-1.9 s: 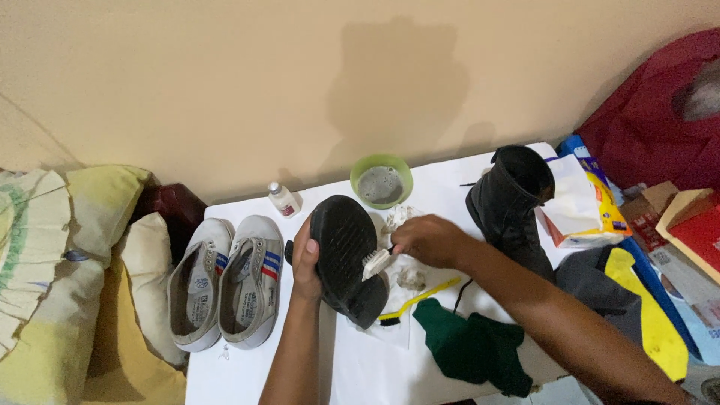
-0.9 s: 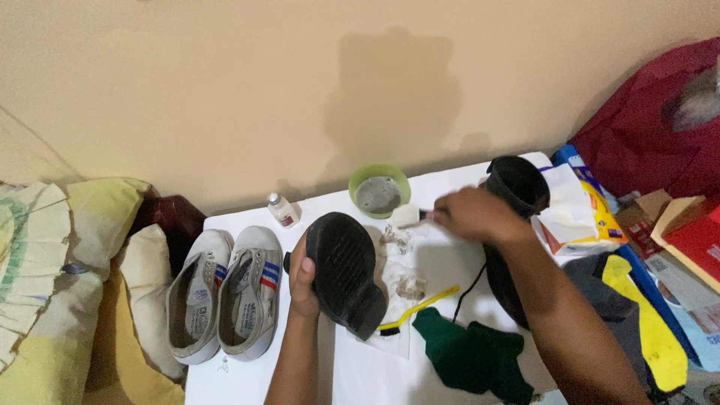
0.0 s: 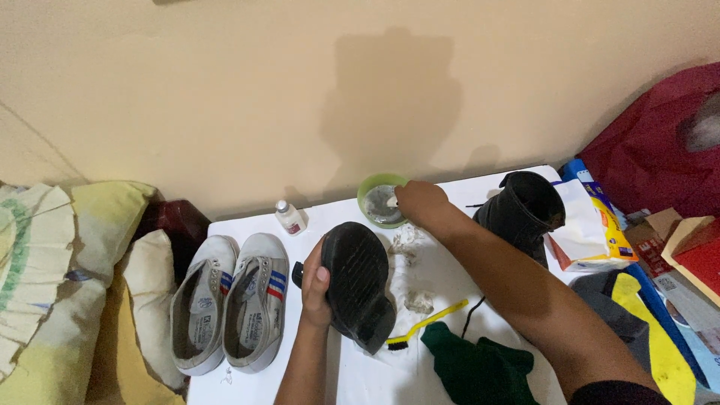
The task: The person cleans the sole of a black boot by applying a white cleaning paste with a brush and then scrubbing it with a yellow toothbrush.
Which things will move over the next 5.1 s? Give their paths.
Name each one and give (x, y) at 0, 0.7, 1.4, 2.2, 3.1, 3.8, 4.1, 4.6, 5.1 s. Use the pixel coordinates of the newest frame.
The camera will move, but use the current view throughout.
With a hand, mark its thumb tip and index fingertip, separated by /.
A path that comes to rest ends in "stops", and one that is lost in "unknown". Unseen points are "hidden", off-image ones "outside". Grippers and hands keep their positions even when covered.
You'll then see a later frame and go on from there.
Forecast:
white brush with black handle: (393, 201) (397, 205) (397, 217) (401, 216) (391, 311) (392, 337) stops
right hand: (402, 196)/(406, 197) (407, 198)/(407, 195) (407, 207)/(409, 208) (416, 226)/(421, 225) (412, 297)/(407, 299) (418, 316)/(416, 318) (410, 309)/(406, 311) (401, 311)/(401, 316) (408, 311)/(416, 317)

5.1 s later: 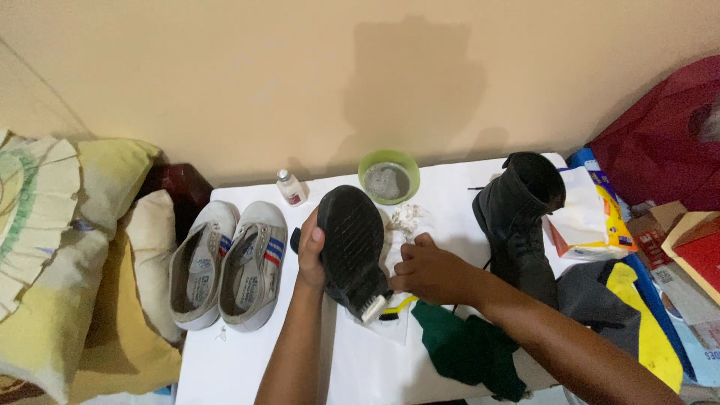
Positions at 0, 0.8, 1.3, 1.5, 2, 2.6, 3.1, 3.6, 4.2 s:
white brush with black handle: (378, 305) (390, 290) (397, 300) (395, 278) (400, 291) (385, 303) (394, 291) (405, 181) (400, 176)
right hand: (400, 282)/(407, 290) (414, 266)/(417, 271) (406, 287)/(417, 284) (415, 262)/(415, 260) (420, 274)/(428, 278) (399, 287)/(408, 288) (407, 277)/(421, 279) (414, 182)/(430, 183) (419, 286)/(411, 282)

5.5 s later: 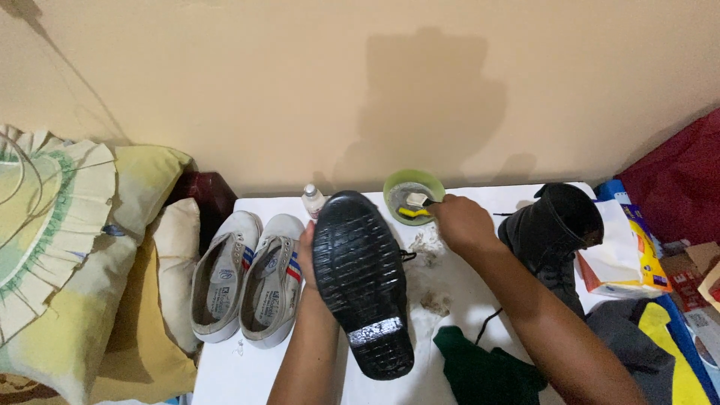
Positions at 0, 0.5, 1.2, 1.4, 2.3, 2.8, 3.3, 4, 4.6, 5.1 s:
black boot: (362, 281) (382, 272) (378, 268) (385, 264) (392, 265) (411, 263) (404, 267) (401, 269) (401, 272) (399, 275)
yellow toothbrush: (423, 213) (434, 215) (441, 209) (405, 259) (432, 256) (427, 265) (432, 251) (431, 240) (420, 248) (426, 237)
left hand: (316, 225)/(354, 208) (346, 209)/(382, 198) (338, 204)/(368, 194) (341, 206)/(371, 197) (352, 199)/(378, 191) (382, 205)/(406, 200) (369, 205)/(391, 203) (365, 207)/(391, 202) (367, 210)/(396, 206) (367, 213)/(397, 212)
right hand: (441, 215)/(434, 214) (452, 229)/(447, 222) (474, 241)/(463, 242) (437, 292)/(433, 288) (447, 287)/(447, 282) (465, 287)/(465, 291) (462, 278)/(460, 280) (455, 271)/(449, 273) (429, 284)/(430, 285) (441, 273)/(429, 266)

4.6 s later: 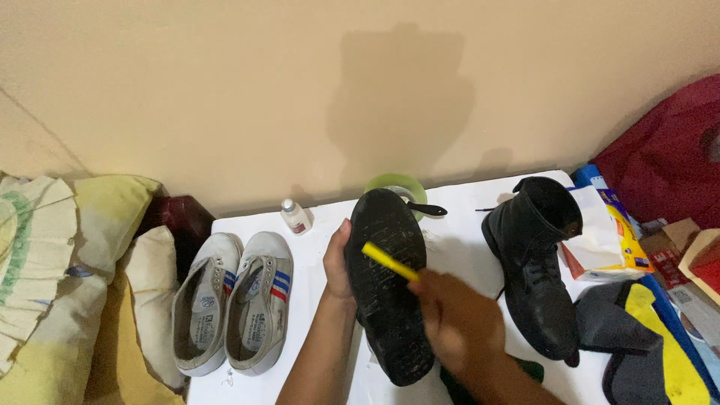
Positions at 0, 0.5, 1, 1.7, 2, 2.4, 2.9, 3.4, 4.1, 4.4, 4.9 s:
yellow toothbrush: (399, 267) (400, 255) (401, 258) (395, 259) (407, 236) (400, 244) (429, 251) (420, 267) (412, 277) (396, 296) (413, 291)
left hand: (347, 223)/(377, 215) (347, 226)/(379, 222) (345, 225)/(373, 220) (349, 226)/(373, 219) (357, 233)/(383, 227) (355, 232)/(378, 233) (348, 233)/(375, 215) (344, 229)/(370, 221) (352, 233)/(378, 222) (349, 231)/(375, 228) (356, 233)/(384, 224)
right hand: (417, 293)/(419, 293) (428, 280)/(416, 274) (421, 281)/(421, 280) (416, 282)/(415, 268) (433, 260)/(429, 250) (424, 268)/(419, 266) (448, 272)/(448, 261) (442, 288)/(441, 280) (437, 299)/(433, 286) (419, 315)/(415, 297) (438, 313)/(434, 295)

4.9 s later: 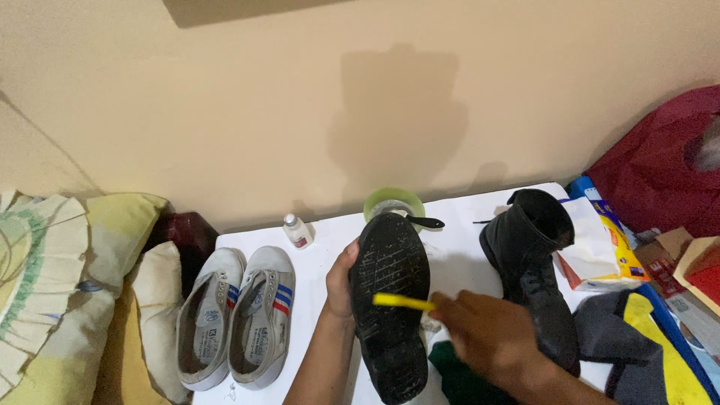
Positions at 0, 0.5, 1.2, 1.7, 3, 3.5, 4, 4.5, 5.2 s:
black boot: (390, 305) (390, 307) (402, 302) (401, 301) (387, 300) (387, 310) (385, 314) (381, 314) (390, 321)
yellow toothbrush: (412, 303) (427, 259) (421, 266) (413, 270) (414, 263) (415, 267) (394, 281) (411, 275) (388, 285)
left hand: (355, 246)/(382, 238) (359, 247)/(384, 240) (369, 253)/(397, 239) (366, 254)/(392, 229) (341, 248)/(369, 236) (347, 240)/(377, 238) (361, 248)/(365, 250) (358, 253)/(361, 255) (365, 258)/(368, 261)
right hand: (437, 325)/(433, 307) (451, 278)/(452, 264) (449, 295)/(438, 285) (439, 299)/(427, 287) (436, 289)/(433, 274) (456, 248)/(431, 253) (395, 272)/(410, 245) (412, 269)/(426, 242) (391, 277)/(404, 252)

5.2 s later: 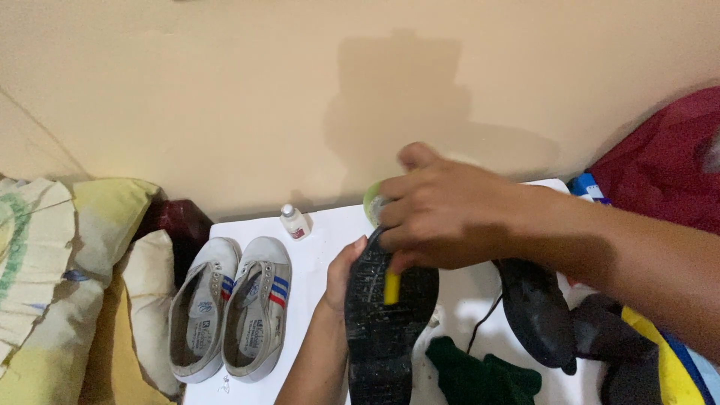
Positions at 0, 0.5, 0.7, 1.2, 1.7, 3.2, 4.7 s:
black boot: (388, 316) (377, 310) (373, 311) (369, 297) (378, 314) (382, 285) (382, 278)
yellow toothbrush: (393, 283) (398, 279) (395, 279) (415, 244) (461, 328) (413, 280) (394, 280)
left hand: (364, 252)/(367, 255) (352, 238)/(380, 240) (352, 239)/(360, 242) (338, 240)/(359, 232) (334, 308)/(380, 245) (348, 259)/(370, 224) (354, 249)/(375, 227)
right hand: (395, 275)/(410, 250) (401, 271)/(414, 242) (393, 271)/(412, 245) (445, 267)/(435, 254) (474, 352)/(462, 344) (422, 294)/(419, 297) (402, 295)/(400, 297)

